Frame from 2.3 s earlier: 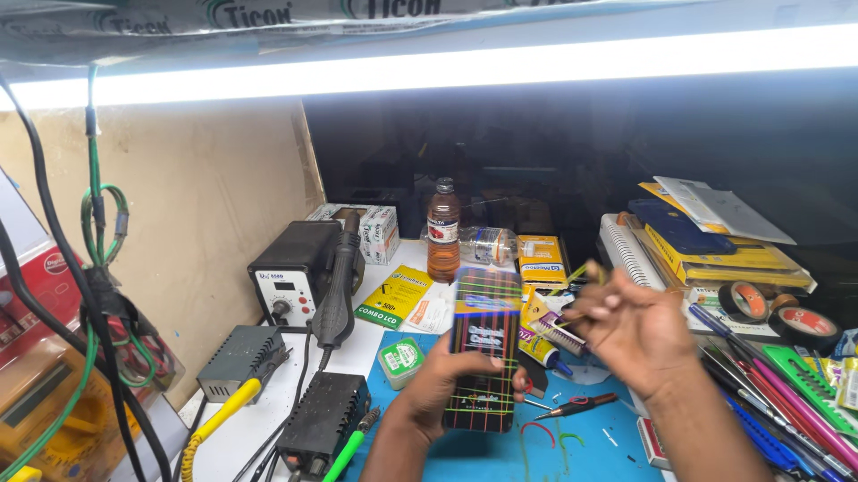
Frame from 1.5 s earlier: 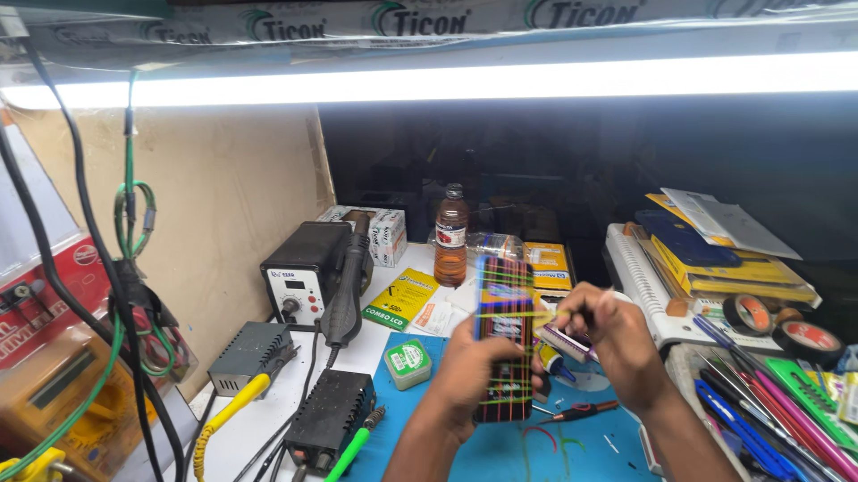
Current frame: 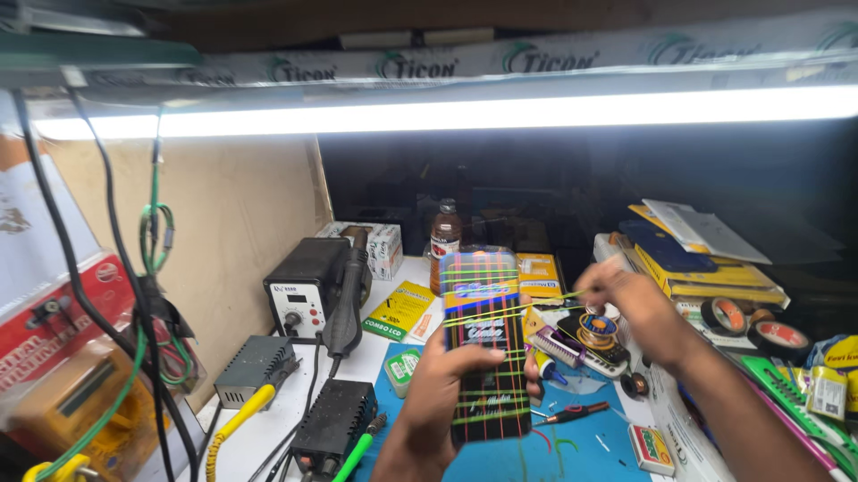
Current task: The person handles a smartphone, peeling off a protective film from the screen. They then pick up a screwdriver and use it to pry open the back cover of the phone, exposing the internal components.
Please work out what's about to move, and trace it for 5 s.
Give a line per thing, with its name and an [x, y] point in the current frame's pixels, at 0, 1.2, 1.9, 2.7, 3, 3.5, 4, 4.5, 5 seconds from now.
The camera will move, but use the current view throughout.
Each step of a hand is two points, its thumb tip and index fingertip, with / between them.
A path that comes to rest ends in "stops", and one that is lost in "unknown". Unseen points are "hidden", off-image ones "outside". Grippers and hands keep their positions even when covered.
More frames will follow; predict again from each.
phone wrapped in rubber bands: [484, 345] [504, 329] [484, 314] [486, 315] [486, 313] [481, 312] [484, 312] [490, 312] [471, 313]
yellow rubber band: [523, 304] [489, 303] [485, 287] [487, 291] [487, 290] [500, 290] [494, 292] [491, 292] hidden
left hand: [498, 356]/[512, 315] [513, 340]/[509, 291] [447, 279]/[504, 283] [452, 280]/[507, 285] [451, 278]/[508, 283] [443, 275]/[501, 280] [448, 276]/[507, 280] [456, 277]/[514, 285] [431, 284]/[478, 278]
right hand: [608, 260]/[576, 303] [503, 317]/[499, 302] [515, 294]/[509, 284] [517, 296]/[513, 292] [518, 294]/[512, 292] [536, 282]/[530, 280] [528, 287]/[519, 285] [527, 287]/[513, 289] [510, 298]/[509, 311]

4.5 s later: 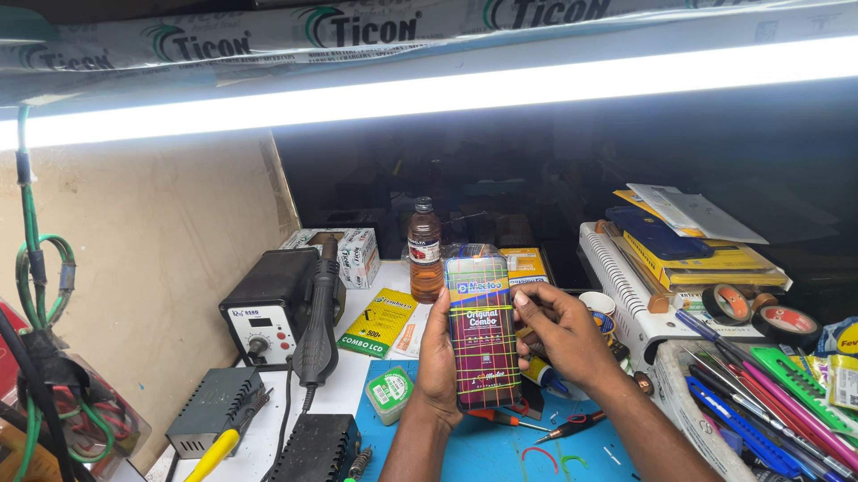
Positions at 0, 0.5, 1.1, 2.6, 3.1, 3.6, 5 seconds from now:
phone wrapped in rubber bands: [483, 332] [460, 333] [462, 316] [396, 239] [339, 228] [322, 241] [339, 237]
left hand: [440, 293]/[509, 298] [412, 302]/[465, 290] [394, 297]/[460, 283] [413, 296]/[438, 311] [389, 307]/[432, 312] [373, 322]/[423, 333] [409, 293]/[426, 338]
right hand: [522, 298]/[506, 300] [504, 311]/[503, 324] [459, 373]/[492, 315] [396, 265]/[427, 246] [352, 257]/[369, 209] [348, 249]/[352, 228] [470, 367]/[468, 349]

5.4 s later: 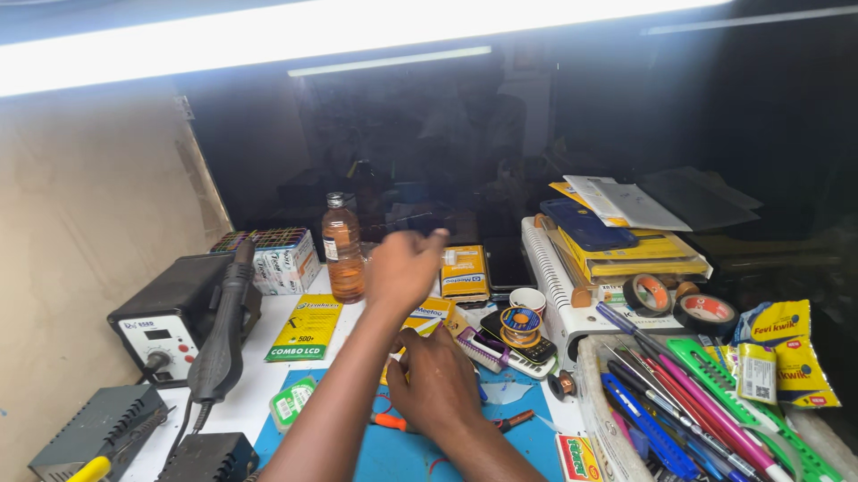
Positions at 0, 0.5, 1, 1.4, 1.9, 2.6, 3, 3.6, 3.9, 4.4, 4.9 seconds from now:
black smartphone: [507, 265] [494, 254] [481, 241] [425, 234] [518, 288] [453, 274] [502, 269] [519, 272] [502, 263] hidden hidden
dark green smartphone: hidden hidden hidden hidden hidden hidden hidden hidden hidden [508, 281] [450, 273]
left hand: [441, 237]/[428, 270] [515, 268]/[494, 263] [480, 226]/[468, 234] [400, 264]/[406, 263] [452, 346]/[453, 317] [447, 262]/[447, 280] [492, 249]/[491, 249] [517, 258]/[498, 260] [504, 247]/[495, 257] [503, 267]/[501, 271] [441, 269]/[433, 268]
right hand: [394, 367]/[400, 349] [396, 368]/[399, 353] [391, 370]/[398, 353] [443, 296]/[433, 298] [472, 284]/[471, 274] [468, 294]/[471, 288] [456, 317]/[466, 307] [456, 309]/[461, 302] [460, 317]/[459, 304] [466, 323]/[465, 309] [454, 322]/[461, 309]

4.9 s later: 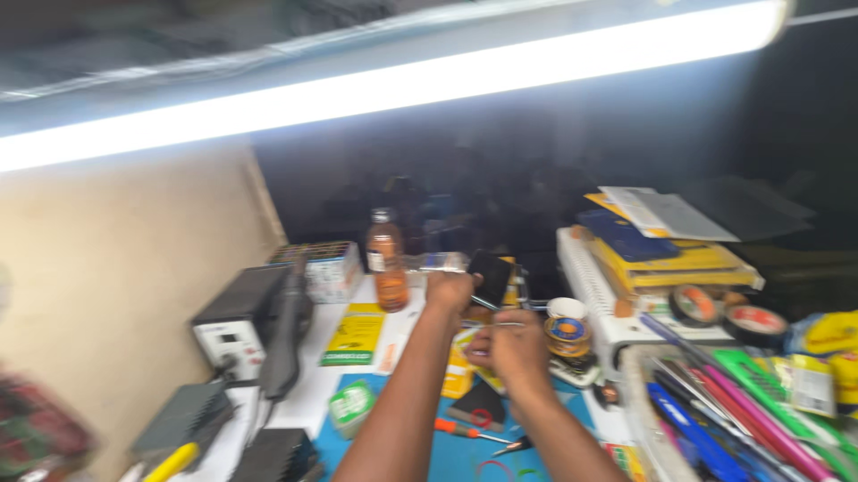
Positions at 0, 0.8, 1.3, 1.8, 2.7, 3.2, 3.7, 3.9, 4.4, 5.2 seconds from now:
dark green smartphone: [488, 280] [394, 346] [438, 306] [486, 293] [429, 336] [430, 345] [459, 363] [455, 365] [459, 369] [372, 333]
dark phone back cover: hidden [398, 344] hidden hidden [433, 334] [437, 341] [464, 360] [461, 362] [465, 365] [499, 379]
left hand: [480, 276]/[472, 275] [388, 328]/[422, 310] [498, 342]/[452, 276] [576, 363]/[508, 269] [395, 302]/[447, 305] [428, 307]/[441, 292] [475, 339]/[475, 315] [474, 341]/[475, 316] [472, 340]/[479, 322] [336, 307]/[373, 295]
right hand: [495, 326]/[500, 314] [506, 300]/[496, 304] [477, 302]/[427, 297] [522, 280]/[460, 261] [450, 334]/[441, 328] [449, 344]/[452, 310] [472, 317]/[467, 284] [476, 318]/[470, 288] [479, 315]/[485, 296] [485, 328]/[484, 323]

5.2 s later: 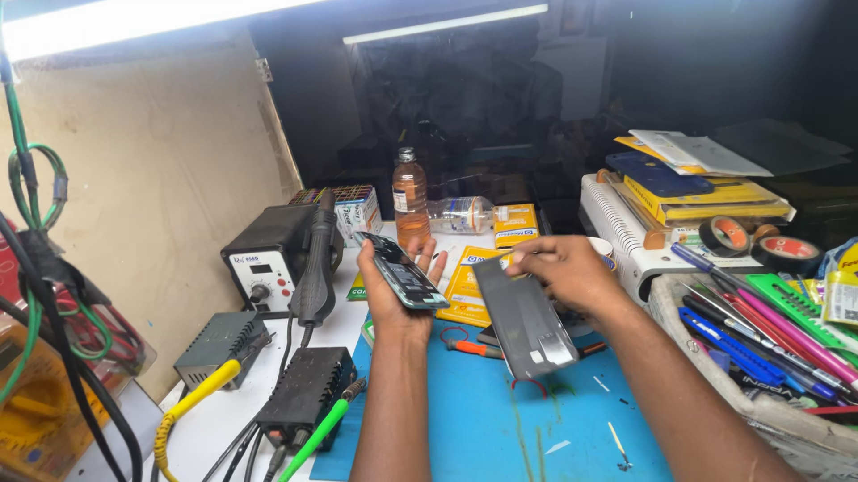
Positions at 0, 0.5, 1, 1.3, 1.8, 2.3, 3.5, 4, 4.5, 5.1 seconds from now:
dark green smartphone: [401, 270] [393, 268] [428, 326] [439, 404] [484, 437] [508, 463] [510, 425] [510, 424] [508, 422] [515, 429]
dark phone back cover: [524, 317] [507, 422] [507, 422] [525, 402] [518, 363] [532, 376] stops
orange screwdriver: [480, 349] [480, 349] [513, 308] [563, 439] [568, 380] [617, 332] [568, 362] [561, 368] [563, 365] [568, 369]
left hand: [366, 243]/[398, 237] [348, 247]/[385, 227] [374, 297]/[430, 276] [370, 384]/[426, 356] [443, 424]/[476, 428] [504, 445]/[493, 428] [546, 470]/[486, 396] stops
right hand: [514, 265]/[510, 263] [470, 326]/[472, 321] [494, 335]/[499, 316] [533, 447]/[533, 402] [545, 376]/[547, 350] [592, 324]/[591, 306] [556, 338]/[571, 300] [556, 342]/[557, 304] stops

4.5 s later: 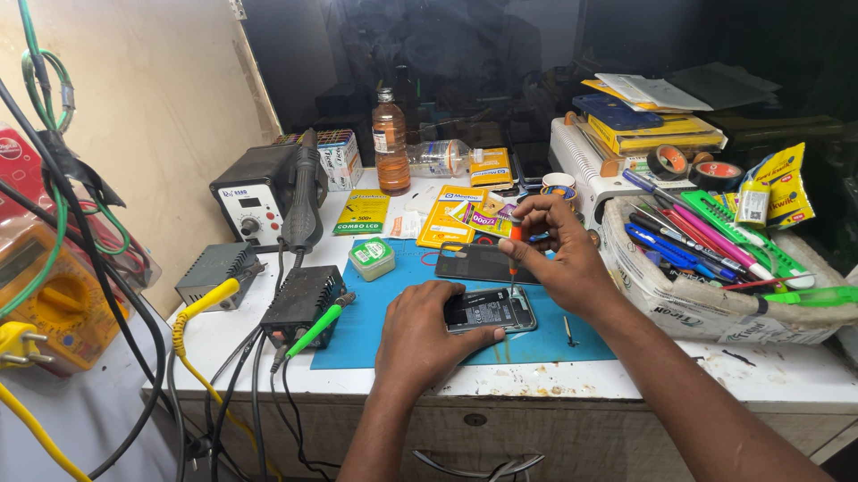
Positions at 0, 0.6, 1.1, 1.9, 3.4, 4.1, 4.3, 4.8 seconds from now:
orange screwdriver: [515, 248] [518, 250] [515, 249] [523, 246] [531, 251] [534, 244] [537, 244] [533, 252]
right hand: [511, 242]/[518, 216] [513, 240]/[516, 216] [511, 245]/[513, 216] [516, 242]/[521, 211] [533, 238]/[537, 219] [526, 246]/[536, 211] [530, 242]/[542, 208] [525, 251]/[535, 216]

